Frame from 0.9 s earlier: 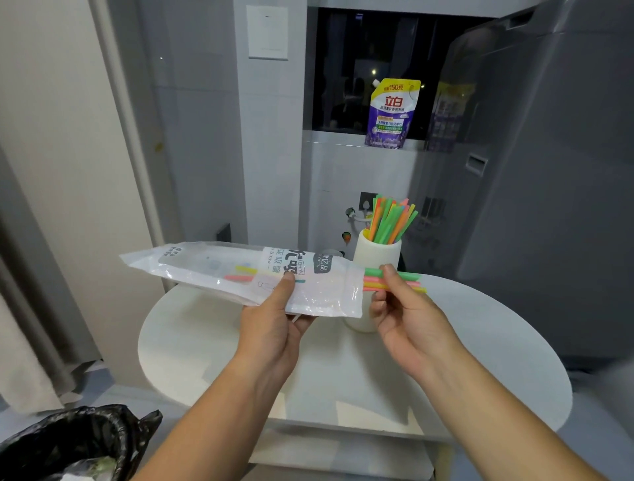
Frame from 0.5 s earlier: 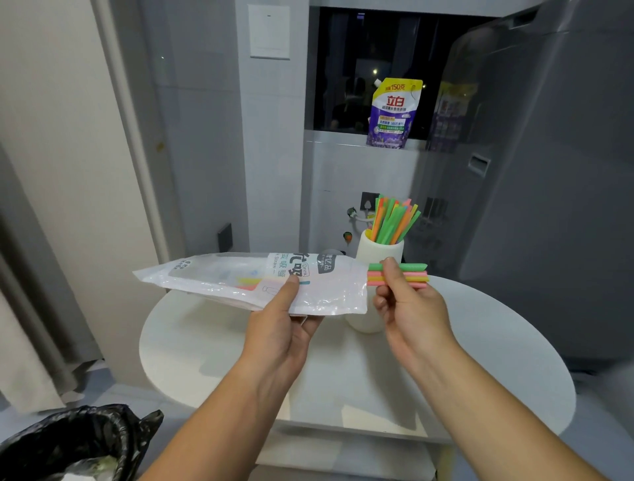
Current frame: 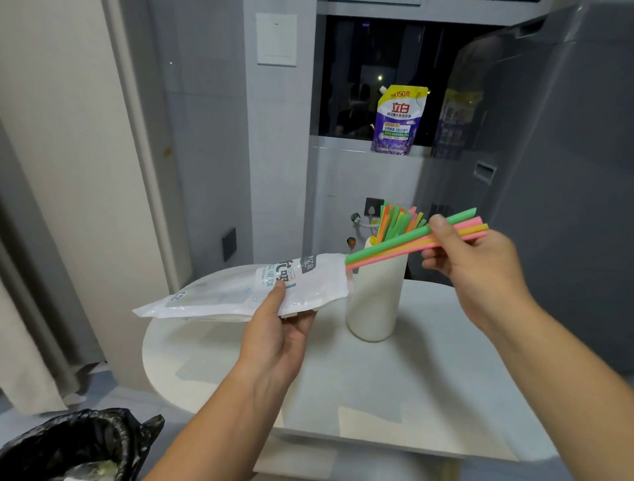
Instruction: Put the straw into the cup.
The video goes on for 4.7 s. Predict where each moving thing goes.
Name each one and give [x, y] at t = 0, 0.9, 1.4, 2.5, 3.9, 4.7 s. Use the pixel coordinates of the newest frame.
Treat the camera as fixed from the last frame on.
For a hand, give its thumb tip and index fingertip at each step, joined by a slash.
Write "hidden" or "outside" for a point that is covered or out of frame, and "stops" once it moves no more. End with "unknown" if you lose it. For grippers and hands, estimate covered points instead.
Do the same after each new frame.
bunch of colorful straws: [386, 250] [479, 182] [467, 180] [445, 190] [410, 206] [397, 226]
right hand: [434, 216]/[425, 230] [521, 135]/[513, 151] [490, 132]/[488, 151] [452, 157]/[458, 154] [421, 160]/[428, 173] [396, 190]/[413, 172]

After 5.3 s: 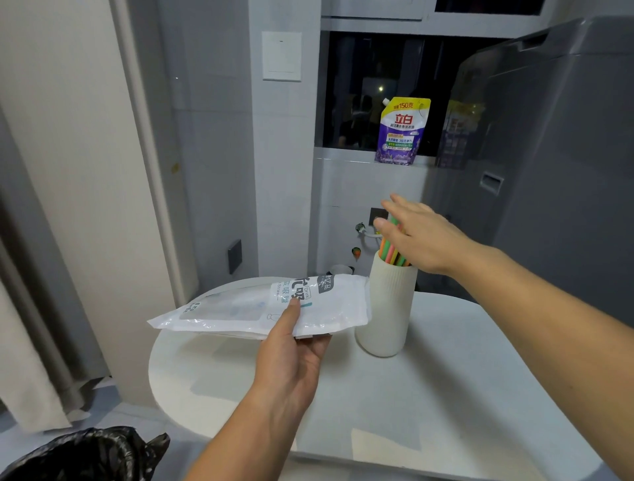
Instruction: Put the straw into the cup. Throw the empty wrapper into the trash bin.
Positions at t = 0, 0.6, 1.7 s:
white plastic straw wrapper: [268, 306] [275, 303] outside
left hand: [303, 299]/[298, 290] [322, 303]/[317, 287] outside
right hand: [377, 221]/[383, 198] [391, 206]/[398, 184] [198, 452]/[197, 456]

